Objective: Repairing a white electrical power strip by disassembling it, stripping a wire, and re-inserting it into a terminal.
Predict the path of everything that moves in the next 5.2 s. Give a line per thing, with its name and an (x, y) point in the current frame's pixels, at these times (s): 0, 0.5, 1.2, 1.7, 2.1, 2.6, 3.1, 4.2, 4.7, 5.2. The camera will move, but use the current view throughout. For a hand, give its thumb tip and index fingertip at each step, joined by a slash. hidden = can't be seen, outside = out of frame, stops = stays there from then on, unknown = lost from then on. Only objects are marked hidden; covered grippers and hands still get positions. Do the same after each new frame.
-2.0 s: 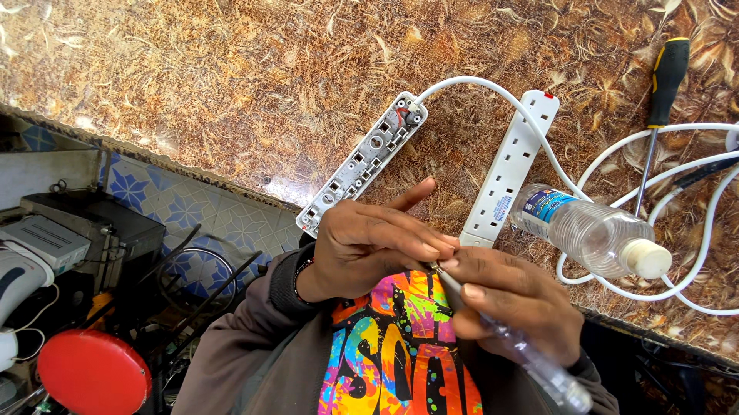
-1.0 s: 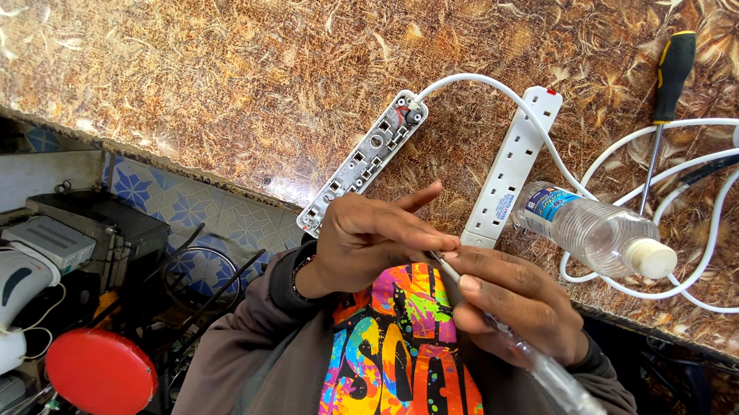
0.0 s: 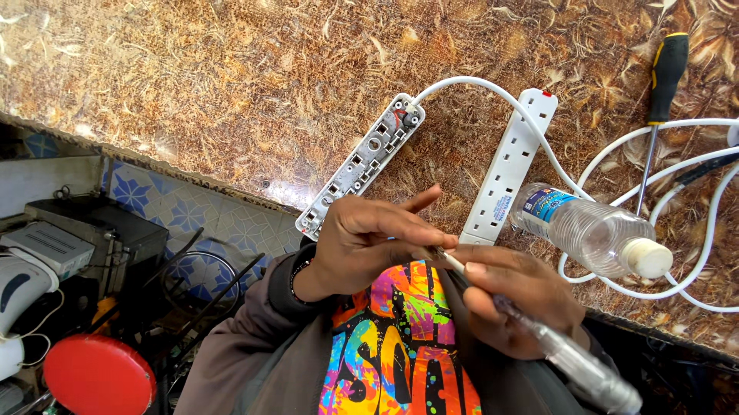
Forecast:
clear-handled tester screwdriver: (545, 338) (531, 342) (543, 327) (544, 330) (558, 324) (540, 329) (535, 299) (559, 280) (556, 283) (516, 314)
small brass terminal: (433, 250) (432, 246) (430, 240) (432, 241) (428, 254) (428, 252) (430, 233) (430, 242) (429, 234) (426, 226)
left hand: (424, 253)/(438, 239) (428, 248)/(439, 234) (428, 242)/(442, 230) (429, 246)/(440, 231) (416, 252)/(436, 244) (416, 250)/(434, 241) (427, 237)/(443, 220) (425, 238)/(440, 229) (425, 234)/(438, 219) (425, 227)/(436, 209)
right hand: (473, 297)/(475, 272) (463, 302)/(469, 267) (467, 278)/(473, 262) (470, 278)/(472, 261) (491, 307)/(483, 277) (473, 296)/(474, 278) (472, 266)/(469, 248) (493, 269)/(471, 253) (488, 264)/(476, 248) (460, 263)/(464, 251)

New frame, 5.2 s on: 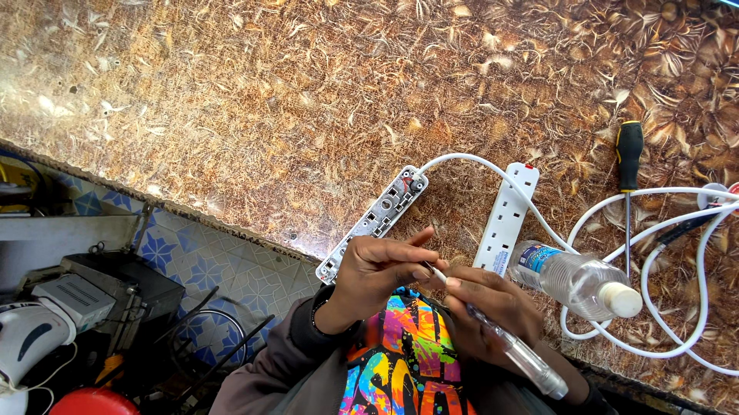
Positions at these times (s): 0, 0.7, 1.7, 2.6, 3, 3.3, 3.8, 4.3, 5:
clear-handled tester screwdriver: (500, 335) (506, 324) (513, 300) (516, 275) (517, 283) (501, 318) (497, 329) (494, 334) (492, 318)
right hand: (452, 294)/(456, 284) (456, 287)/(451, 280) (460, 284)/(452, 275) (472, 272)/(463, 261) (468, 277)/(455, 264) (452, 289)/(447, 278) (452, 307)/(455, 290) (451, 303)/(455, 283) (452, 288)/(451, 272)

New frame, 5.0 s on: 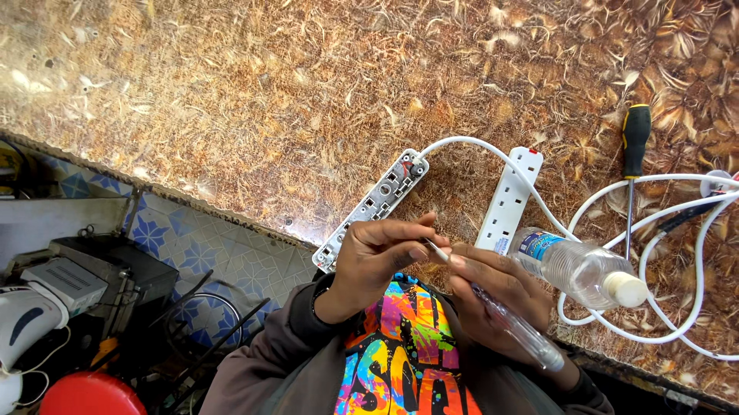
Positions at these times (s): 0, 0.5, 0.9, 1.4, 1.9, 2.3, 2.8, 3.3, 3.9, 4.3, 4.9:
clear-handled tester screwdriver: (499, 309) (501, 313) (504, 314) (501, 318) (498, 318) (501, 317) (499, 316) (510, 315) (512, 308) (515, 299) (517, 310)
small brass terminal: (424, 242) (424, 244) (425, 245) (426, 244) (426, 243) (428, 244) (426, 247) (427, 259) (432, 262) stops
left hand: (419, 250)/(431, 234) (419, 251)/(429, 235) (420, 252)/(431, 236) (422, 251)/(432, 234) (420, 251)/(429, 234) (422, 253)/(432, 236) (424, 256)/(433, 238) (421, 266)/(429, 249) (429, 272)/(427, 254) stops
right hand: (458, 278)/(457, 262) (461, 278)/(458, 264) (463, 280)/(459, 265) (461, 281)/(460, 266) (453, 277)/(454, 269) (463, 280)/(458, 267) (456, 283)/(454, 271) (471, 299)/(466, 277) (476, 290)/(468, 276) stops

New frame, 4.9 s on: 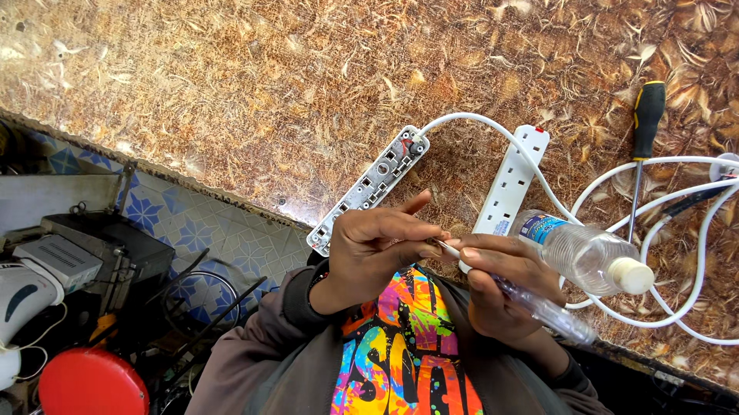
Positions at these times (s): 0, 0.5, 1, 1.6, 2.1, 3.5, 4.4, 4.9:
clear-handled tester screwdriver: (520, 295) (518, 299) (529, 310) (501, 325) (506, 320) (551, 329) (516, 310) (503, 307)
small brass terminal: (435, 242) (433, 242) (417, 236) (419, 244) (421, 251) (423, 249) (415, 239) (414, 240)
left hand: (431, 251)/(430, 232) (432, 250)/(432, 231) (411, 248)/(420, 228) (415, 250)/(420, 235) (419, 259)/(423, 243) (421, 257)/(425, 241) (411, 244)/(416, 229) (413, 243)/(416, 230)
right hand: (479, 272)/(471, 258) (474, 273)/(467, 258) (491, 289)/(489, 265) (463, 301)/(467, 277) (468, 287)/(471, 280) (491, 280)/(487, 296) (475, 296)/(477, 272) (461, 292)/(470, 275)

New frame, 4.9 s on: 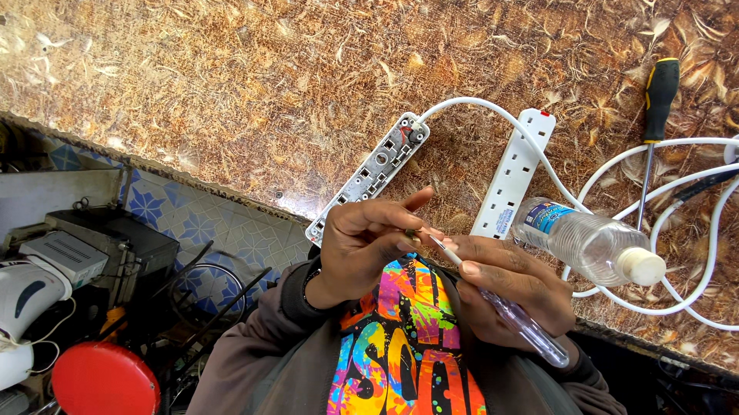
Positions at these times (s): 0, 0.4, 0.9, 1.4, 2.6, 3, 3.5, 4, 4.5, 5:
clear-handled tester screwdriver: (503, 305) (503, 303) (501, 316) (512, 309) (526, 292) (525, 295) (524, 296) (524, 293) (528, 286) (536, 281)
small brass terminal: (411, 235) (412, 239) (411, 239) (428, 241) (434, 242) (435, 243) (435, 243) (433, 244) (434, 244) (441, 245)
left hand: (409, 238)/(412, 224) (411, 244)/(416, 230) (412, 245)/(417, 228) (422, 246)/(427, 230) (429, 251)/(426, 237) (430, 251)/(429, 237) (429, 249)/(429, 236) (428, 252)/(427, 238) (426, 247)/(432, 234) (430, 246)/(437, 234)
right hand: (460, 289)/(469, 272) (464, 280)/(464, 270) (456, 280)/(470, 280) (473, 290)/(478, 263) (488, 276)/(476, 257) (494, 281)/(481, 256) (492, 281)/(480, 258) (490, 281)/(474, 258) (495, 276)/(478, 255) (500, 270)/(482, 251)

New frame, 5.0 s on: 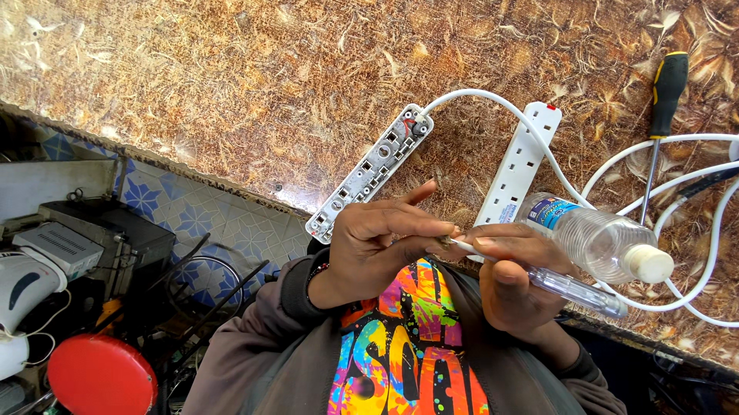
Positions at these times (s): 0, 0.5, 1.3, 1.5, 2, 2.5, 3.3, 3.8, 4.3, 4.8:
clear-handled tester screwdriver: (543, 278) (533, 286) (537, 245) (539, 242) (540, 243) (513, 249) (508, 261) (496, 240) (518, 227) (463, 189)
small brass terminal: (446, 241) (448, 240) (490, 231) (496, 231) (498, 233) (468, 232) (459, 242) (459, 235) hidden hidden
left hand: (434, 242)/(442, 229) (436, 244)/(446, 229) (435, 224)/(456, 204) (439, 225)/(453, 207) (410, 203)/(434, 155) (457, 262)/(453, 227) (444, 240)/(450, 217) (454, 248)/(455, 226) (333, 172)/(316, 183) (339, 213)/(332, 174)
right hand: (506, 267)/(487, 247) (499, 260)/(495, 257) (508, 233)/(509, 227) (512, 235)/(512, 225) (514, 238)/(514, 229) (485, 239)/(481, 229) (462, 247)/(466, 229) (474, 233)/(464, 223) (482, 218)/(492, 207) (439, 170)/(432, 159)

